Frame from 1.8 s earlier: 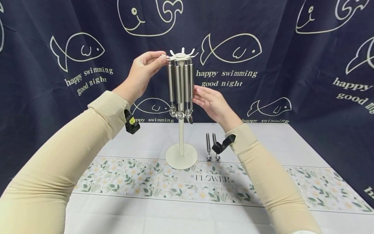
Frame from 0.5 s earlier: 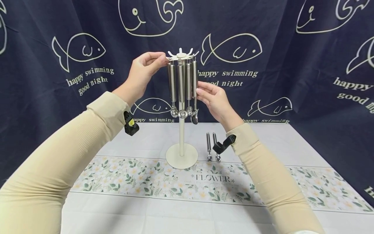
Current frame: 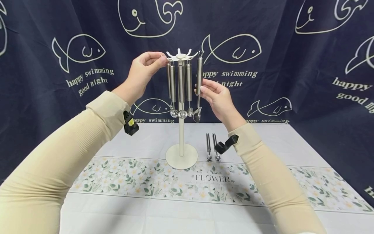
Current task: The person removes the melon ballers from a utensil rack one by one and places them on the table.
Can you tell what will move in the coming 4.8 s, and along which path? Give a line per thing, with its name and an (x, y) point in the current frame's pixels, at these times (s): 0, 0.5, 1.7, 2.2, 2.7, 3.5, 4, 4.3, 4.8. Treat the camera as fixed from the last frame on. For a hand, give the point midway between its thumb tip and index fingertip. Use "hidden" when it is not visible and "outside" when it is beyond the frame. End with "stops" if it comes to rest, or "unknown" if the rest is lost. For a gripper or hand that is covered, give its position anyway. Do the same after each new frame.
large steel scoop: (199, 87) (202, 89) (208, 102) (212, 106) (215, 112) (221, 122) (226, 128) (228, 131) (227, 136)
right hand: (203, 84) (207, 87) (213, 97) (217, 102) (219, 108) (226, 117) (231, 122) (233, 126) (232, 132)

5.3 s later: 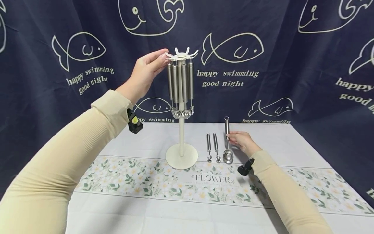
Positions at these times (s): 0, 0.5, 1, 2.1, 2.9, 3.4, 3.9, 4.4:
right hand: (231, 135) (230, 138) (229, 140) (228, 141) (231, 141) (231, 135) (227, 128) (220, 117)

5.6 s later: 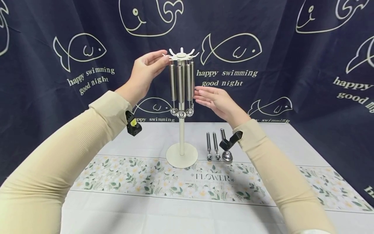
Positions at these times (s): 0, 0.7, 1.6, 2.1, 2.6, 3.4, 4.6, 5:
steel melon baller: (192, 86) (194, 85) (202, 82) (209, 86) (221, 98) (227, 109) (234, 126) (235, 132)
right hand: (201, 90) (198, 85) (207, 82) (212, 87) (224, 99) (231, 109) (238, 125) (238, 131)

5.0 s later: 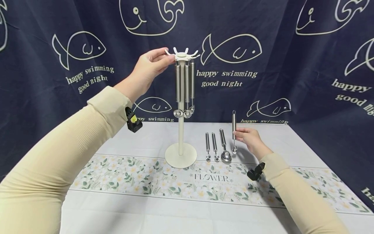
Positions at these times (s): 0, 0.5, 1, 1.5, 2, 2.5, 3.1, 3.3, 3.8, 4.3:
steel melon baller: (234, 133) (236, 138) (236, 142) (234, 144) (233, 146) stops
right hand: (237, 131) (240, 136) (240, 140) (238, 143) (239, 145) (239, 146) (241, 145) (241, 145) (242, 142) (240, 129)

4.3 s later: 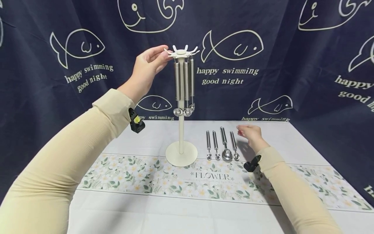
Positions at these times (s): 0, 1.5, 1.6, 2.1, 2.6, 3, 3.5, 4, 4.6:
steel melon baller: (192, 83) (192, 83) (192, 83) (192, 83) (192, 83) (192, 83) (196, 80) (201, 80) (212, 86)
right hand: (241, 127) (213, 98) (212, 97) (205, 85) (197, 85) (196, 85) (199, 82) (204, 82) (215, 88)

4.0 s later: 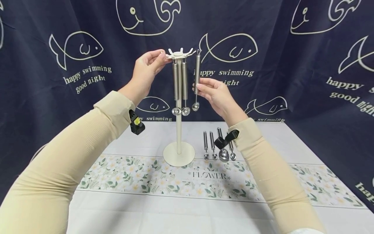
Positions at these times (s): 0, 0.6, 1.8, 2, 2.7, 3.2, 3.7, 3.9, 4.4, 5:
steel melon baller: (197, 81) (207, 87) (225, 103) (226, 107) (235, 116) (239, 125) (240, 134) (240, 137) (240, 141) (239, 144)
right hand: (200, 83) (211, 89) (228, 103) (230, 107) (239, 116) (242, 125) (243, 133) (244, 136) (244, 140) (244, 142)

